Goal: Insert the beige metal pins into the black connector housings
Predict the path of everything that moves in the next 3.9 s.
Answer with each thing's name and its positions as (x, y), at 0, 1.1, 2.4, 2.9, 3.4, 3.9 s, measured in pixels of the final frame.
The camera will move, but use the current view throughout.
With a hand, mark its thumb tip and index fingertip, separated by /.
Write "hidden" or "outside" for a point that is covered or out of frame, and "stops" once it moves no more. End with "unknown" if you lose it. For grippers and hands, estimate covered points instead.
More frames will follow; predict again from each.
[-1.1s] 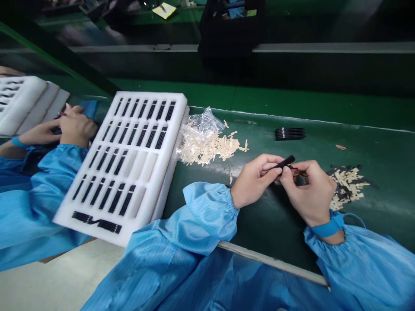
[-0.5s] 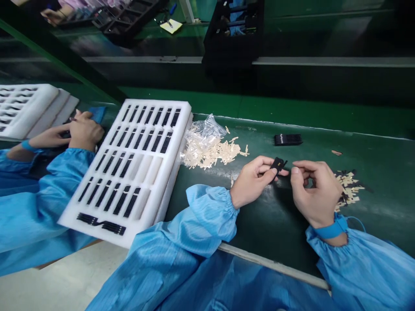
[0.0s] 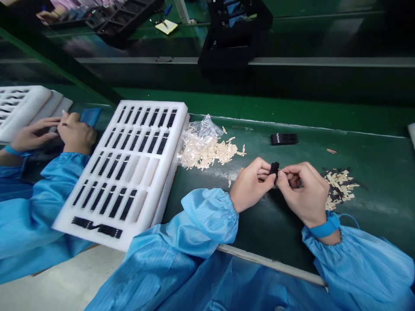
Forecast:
black connector housing: (274, 170) (275, 172) (278, 170) (279, 170) (280, 178) (279, 176)
right hand: (282, 172)/(283, 176) (287, 169)/(290, 165) (283, 171)/(288, 173) (283, 170)/(288, 172) (289, 176)/(288, 174) (292, 173)/(291, 170)

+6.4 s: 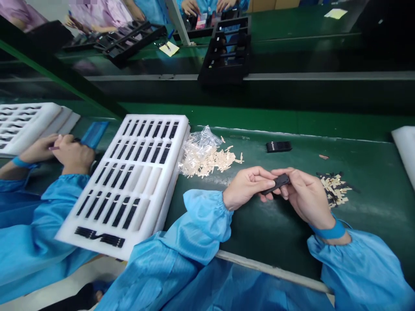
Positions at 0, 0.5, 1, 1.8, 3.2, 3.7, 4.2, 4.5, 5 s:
black connector housing: (276, 183) (274, 178) (302, 134) (343, 130) stops
black connector housing: hidden hidden hidden (280, 164) (276, 182) (272, 173) (271, 172) (266, 170) (261, 164)
beige metal pin: hidden hidden hidden hidden hidden hidden (305, 176) (297, 173) (267, 177)
left hand: (279, 183)/(272, 181) (277, 181)/(274, 177) (272, 176)/(277, 174) (268, 173)/(271, 170) (273, 183)/(274, 183) (269, 176)/(271, 174) (267, 175)/(271, 172) (266, 174)/(267, 171) (266, 172)/(264, 171)
right hand: (288, 173)/(273, 175) (283, 174)/(273, 174) (316, 153)/(315, 149) (288, 164)/(288, 165) (325, 171)/(328, 174) (329, 169)/(331, 172) (312, 174)/(306, 174) (301, 171)/(297, 167) (277, 184)/(270, 181)

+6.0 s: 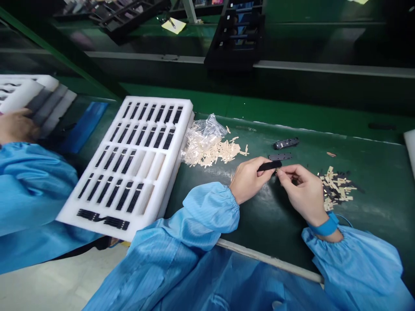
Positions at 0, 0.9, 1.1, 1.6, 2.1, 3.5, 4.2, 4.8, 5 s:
black connector housing: (270, 165) (264, 163) (265, 163) (269, 169) (268, 166) (268, 167) (254, 152) (273, 175) (273, 175)
left hand: (273, 169)/(273, 167) (271, 168)/(271, 165) (273, 169)/(267, 170) (271, 174)/(271, 172) (272, 173)/(268, 173) (275, 175)/(269, 176) (262, 154)/(259, 154) (274, 177)/(270, 165) (274, 177)/(272, 167)
right hand: (279, 172)/(279, 173) (278, 173)/(278, 176) (280, 172)/(280, 172) (278, 174)/(278, 177) (279, 173)/(277, 175) (279, 174)/(277, 177) (263, 177)/(265, 180) (283, 172)/(280, 181) (279, 175)/(280, 177)

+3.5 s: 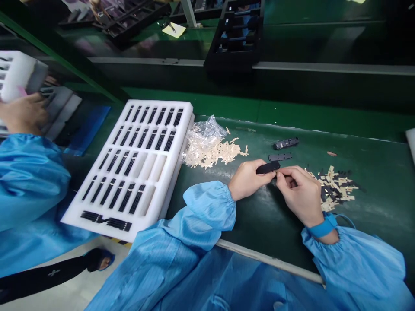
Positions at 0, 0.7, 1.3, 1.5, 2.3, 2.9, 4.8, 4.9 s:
black connector housing: (268, 168) (253, 153) (273, 175) (273, 175) (278, 168) stops
left hand: (275, 175)/(269, 176) (262, 154)/(259, 155) (274, 177)/(270, 165) (274, 177)/(272, 167) (275, 175)/(278, 170) (277, 175)/(278, 171) (276, 180)/(281, 177) (278, 181)/(281, 173)
right hand: (279, 173)/(277, 177) (264, 177)/(265, 180) (283, 172)/(280, 181) (279, 175)/(280, 177) (280, 170)/(286, 171) (281, 170)/(286, 171) unknown

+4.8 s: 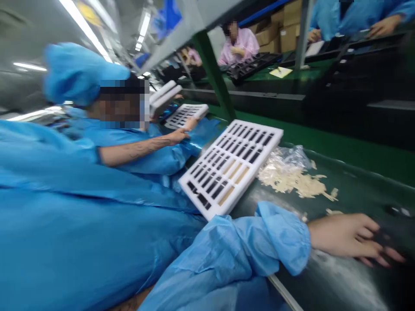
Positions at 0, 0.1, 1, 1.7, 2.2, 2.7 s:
left hand: (376, 251)/(391, 252) (382, 254)/(392, 246) (389, 253)/(382, 241) (407, 266)/(391, 247) (383, 248)/(394, 242) (385, 247)/(391, 240)

